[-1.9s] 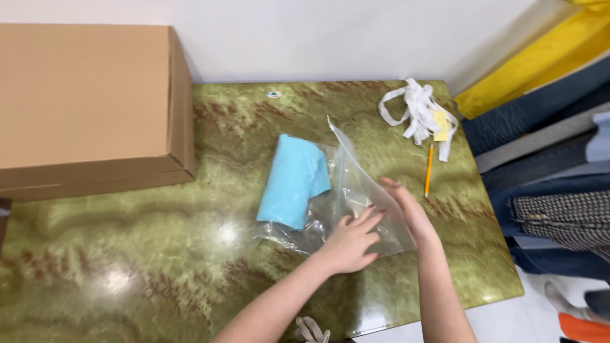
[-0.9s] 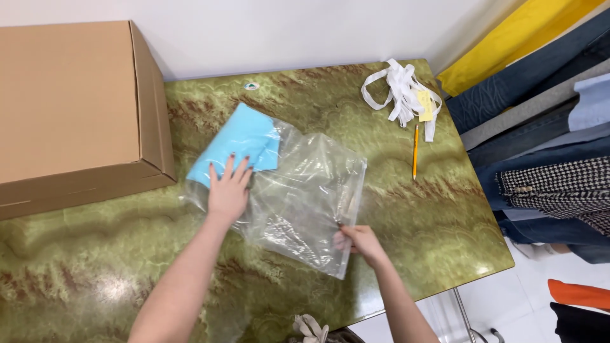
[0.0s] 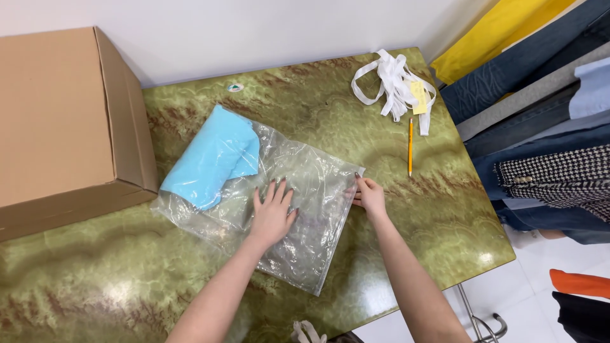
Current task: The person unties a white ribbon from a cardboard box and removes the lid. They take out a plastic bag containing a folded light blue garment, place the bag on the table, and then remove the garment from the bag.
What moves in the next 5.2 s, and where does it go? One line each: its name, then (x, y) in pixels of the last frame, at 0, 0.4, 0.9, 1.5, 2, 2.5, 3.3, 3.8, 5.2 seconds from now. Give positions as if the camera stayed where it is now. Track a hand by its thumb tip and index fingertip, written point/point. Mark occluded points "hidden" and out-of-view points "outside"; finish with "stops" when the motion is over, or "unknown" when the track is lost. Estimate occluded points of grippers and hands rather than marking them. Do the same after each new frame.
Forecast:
clear plastic zip bag: (265, 198) (263, 197) (258, 197) (262, 177) (263, 181) (265, 184) (264, 190) (258, 197) (264, 215)
left hand: (297, 209)/(291, 191) (351, 168)/(351, 160) (359, 171)/(355, 170) (340, 111)/(334, 112) (342, 149)/(323, 137) (337, 219)/(325, 220) (320, 232)/(319, 234) (310, 233)/(307, 238) (208, 232)/(211, 223)
right hand: (355, 175)/(352, 182) (359, 174)/(356, 180) (358, 180)/(354, 181) (344, 236)/(340, 238) (337, 250)/(335, 255) (327, 252)/(326, 259) (328, 213)/(328, 222) (327, 217)/(323, 230) (206, 196)/(193, 167)

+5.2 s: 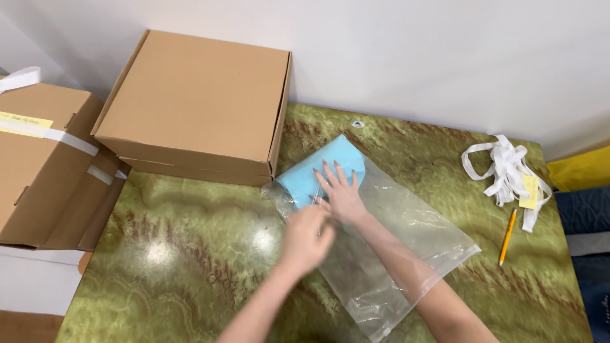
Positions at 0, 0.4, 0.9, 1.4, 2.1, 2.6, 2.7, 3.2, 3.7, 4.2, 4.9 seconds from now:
clear plastic zip bag: (367, 233) (370, 227) (372, 230) (360, 229) (352, 227) (351, 223) (352, 224) (353, 225) (353, 229) (360, 239) (382, 238)
folded light blue garment: (322, 171) (323, 173) (342, 193) (368, 221) (409, 271) (428, 291) (444, 308) (502, 306) stops
left hand: (329, 226)/(332, 219) (287, 204)/(277, 189) (300, 210)/(288, 190) (305, 217)/(296, 196) (329, 224)/(320, 201) (366, 243)/(359, 218) (363, 245)/(356, 220) (364, 246)/(357, 219) (342, 265)/(337, 237) (331, 294)/(343, 262) (353, 270)/(355, 266)
right hand: (314, 198)/(314, 171) (295, 192)/(293, 172) (319, 212)/(322, 195) (363, 252)/(354, 228) (403, 297)/(414, 250) (412, 306)/(433, 270) (428, 320)/(453, 285) (478, 293)/(513, 277) (421, 264)/(431, 271) (429, 269)/(426, 271) (500, 262)/(478, 255)

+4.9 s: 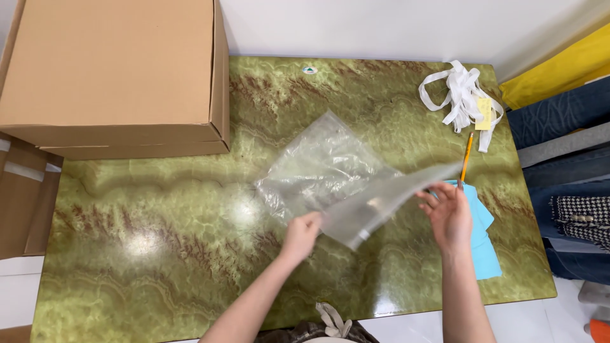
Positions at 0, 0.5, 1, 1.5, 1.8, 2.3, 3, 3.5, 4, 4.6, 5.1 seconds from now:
clear plastic zip bag: (348, 186) (304, 174) (296, 174) (292, 174) (289, 177) (286, 175) (283, 176) (283, 174) (292, 180) (399, 131) (401, 124)
left hand: (324, 222)/(326, 218) (267, 196)/(281, 206) (252, 199)/(252, 202) (240, 201)/(241, 204) (242, 208)/(226, 199) (272, 178)/(258, 158) (273, 179)/(259, 159) (274, 180)/(258, 160) (274, 177)/(263, 160) (314, 185)/(302, 164) (314, 185)/(304, 162)
right hand: (460, 187)/(439, 184) (359, 168)/(378, 155) (360, 170)/(365, 166) (354, 158)/(356, 155) (343, 164)/(355, 147) (290, 172)/(295, 150) (287, 174)/(293, 150) (328, 162)/(341, 140) (343, 163)/(343, 162) (404, 168)/(400, 181) (358, 159)/(378, 142)

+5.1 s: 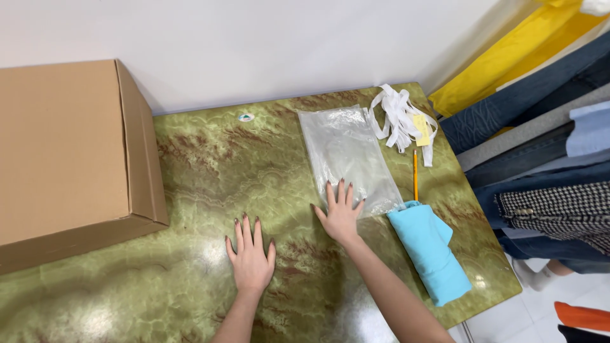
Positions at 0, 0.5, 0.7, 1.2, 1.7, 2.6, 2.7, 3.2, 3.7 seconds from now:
clear plastic zip bag: (348, 160) (357, 139) stops
folded light blue garment: (429, 252) (429, 252) (429, 252) (427, 247) (365, 264) (336, 242) (338, 242) (326, 251) (291, 262)
left hand: (272, 243)/(256, 220) (273, 242)/(257, 219) (273, 243)/(258, 220) (272, 243)/(258, 222) (292, 275)/(280, 254) (339, 261)/(317, 240) (331, 258)/(314, 239) (277, 267)/(279, 261) (243, 274)/(244, 288)
right hand: (313, 205)/(329, 182) (328, 174)/(338, 157) (332, 174)/(340, 157) (405, 237)/(437, 222) (350, 273)/(373, 246) (359, 235)/(360, 244) (361, 234)/(363, 243) (343, 238)/(345, 248) (310, 255)/(317, 235)

